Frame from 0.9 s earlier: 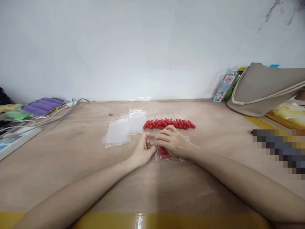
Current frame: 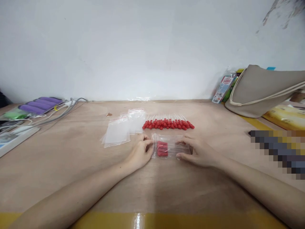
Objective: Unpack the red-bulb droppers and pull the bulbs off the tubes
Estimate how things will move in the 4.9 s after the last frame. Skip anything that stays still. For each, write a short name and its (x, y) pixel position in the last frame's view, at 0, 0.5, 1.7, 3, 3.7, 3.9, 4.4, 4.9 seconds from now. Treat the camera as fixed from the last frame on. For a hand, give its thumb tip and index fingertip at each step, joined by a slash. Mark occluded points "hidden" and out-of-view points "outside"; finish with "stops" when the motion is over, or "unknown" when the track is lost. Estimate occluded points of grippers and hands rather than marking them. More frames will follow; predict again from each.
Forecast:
bunch of red-bulb droppers: (165, 146) (165, 146) (159, 151) (142, 122) (141, 125) stops
bunch of red-bulb droppers: (165, 153) (165, 153) (165, 155) (165, 151) (165, 151) (164, 153) (162, 150) (160, 149)
left hand: (154, 146)/(159, 145) (162, 151)/(164, 143) (163, 160)/(169, 152) (143, 122)/(142, 120) (158, 152)/(162, 148) (164, 158)/(169, 150) (161, 155)/(164, 150) (158, 151)/(161, 150)

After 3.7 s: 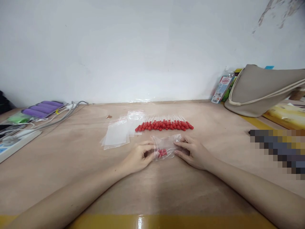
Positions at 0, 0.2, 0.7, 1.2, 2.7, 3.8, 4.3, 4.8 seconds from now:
clear zip bag: (168, 146) (168, 147) (166, 147) (167, 147) (163, 147) (163, 150) (159, 145) (118, 131)
bunch of red-bulb droppers: (163, 153) (163, 154) (161, 151) (159, 150) (139, 118) (136, 127) stops
left hand: (157, 153)/(161, 149) (163, 159)/(168, 151) (159, 156)/(163, 152) (157, 153)/(160, 151) (138, 118)/(142, 116) (156, 157)/(162, 145) (147, 144)/(147, 127) (118, 121)/(121, 118)

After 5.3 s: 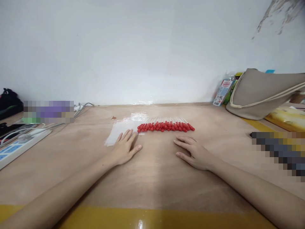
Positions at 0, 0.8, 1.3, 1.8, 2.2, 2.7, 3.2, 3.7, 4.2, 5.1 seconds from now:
red dropper bulb: (142, 126) (142, 125) (156, 141) (156, 143) (156, 145) (157, 147) (146, 137) (145, 138) hidden hidden
clear dropper tube: hidden (146, 118) (165, 142) (165, 143) (163, 144) (163, 146) (168, 136) stops
red dropper bulb: hidden hidden hidden hidden hidden hidden hidden hidden (147, 126) (158, 139)
left hand: (140, 145)/(138, 132) (139, 123)/(139, 125) (151, 141)/(153, 140) (160, 150)/(162, 140) (162, 145)/(161, 146) (159, 146)/(159, 149) (151, 137)/(150, 133) (153, 139)/(149, 138) (154, 129)/(150, 126) (153, 141)/(154, 139)
right hand: (179, 154)/(173, 142) (168, 148)/(164, 140) (170, 143)/(168, 131) (166, 145)/(164, 144) (165, 146)/(167, 147) (167, 148)/(166, 148) (173, 139)/(170, 136) (166, 144)/(166, 139) (164, 148)/(164, 139) (170, 141)/(168, 134)

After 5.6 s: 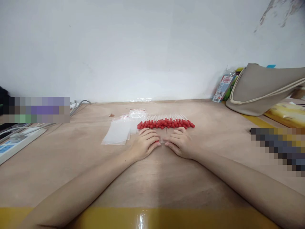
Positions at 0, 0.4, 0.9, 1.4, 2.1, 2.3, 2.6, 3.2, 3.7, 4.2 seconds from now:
red dropper bulb: (158, 141) (158, 145) (157, 148) (140, 127) (140, 133) stops
clear dropper tube: (163, 141) (163, 145) (164, 148) (169, 130) (166, 135) stops
red dropper bulb: hidden hidden hidden hidden hidden hidden (143, 124) (153, 135) (158, 140) (158, 144)
clear dropper tube: hidden hidden hidden hidden hidden hidden hidden (162, 133) (167, 140) (165, 144)
left hand: (160, 145)/(161, 141) (160, 145)/(161, 144) (159, 149)/(159, 150) (140, 128)/(143, 128) (145, 132)/(145, 132) (144, 130)/(145, 128) (148, 125)/(146, 124) (149, 136)/(150, 134) (158, 145)/(161, 136) (160, 144)/(160, 146)
right hand: (166, 144)/(163, 140) (165, 146)/(164, 146) (168, 150)/(164, 148) (174, 133)/(171, 130) (164, 141)/(165, 137) (163, 146)/(164, 139) (163, 145)/(163, 136) (171, 138)/(170, 124) (168, 142)/(166, 140) (167, 145)/(164, 143)

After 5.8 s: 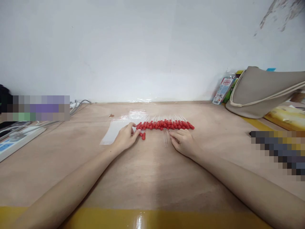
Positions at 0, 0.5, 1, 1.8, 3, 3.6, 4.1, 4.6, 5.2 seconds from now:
red dropper bulb: hidden (144, 123) (147, 119) (155, 145) (158, 153) (128, 129) (136, 133) hidden hidden
clear dropper tube: hidden hidden (153, 113) (165, 145) (165, 152) (174, 131) (170, 137) stops
left hand: (140, 130)/(137, 127) (150, 125)/(147, 123) (146, 120)/(145, 123) (159, 147)/(160, 140) (160, 153)/(158, 153) (128, 126)/(131, 131) (140, 133)/(136, 130) (156, 129)/(155, 124) (151, 126)/(152, 124)
right hand: (172, 137)/(169, 136) (164, 147)/(166, 138) (166, 143)/(167, 131) (167, 147)/(164, 144) (170, 153)/(165, 151) (181, 133)/(176, 129) (173, 139)/(173, 138) (167, 146)/(168, 137) (170, 141)/(171, 129)

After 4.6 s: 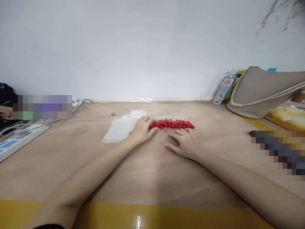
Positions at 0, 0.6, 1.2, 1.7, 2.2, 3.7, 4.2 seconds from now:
red dropper bulb: (152, 125) (153, 121) (157, 141) (158, 147) (158, 150) (131, 129) hidden
clear dropper tube: hidden (159, 114) (167, 142) (164, 147) (164, 150) (170, 136) (169, 137)
left hand: (156, 128)/(156, 123) (151, 125)/(153, 123) (153, 143)/(157, 140) (161, 148)/(158, 150) (159, 150)/(156, 154) (136, 126)/(134, 128) (140, 125)/(137, 128)
right hand: (167, 144)/(168, 136) (170, 140)/(171, 128) (169, 144)/(166, 140) (166, 149)/(166, 149) (168, 151)/(166, 150) (168, 144)/(170, 137) (171, 140)/(169, 134)

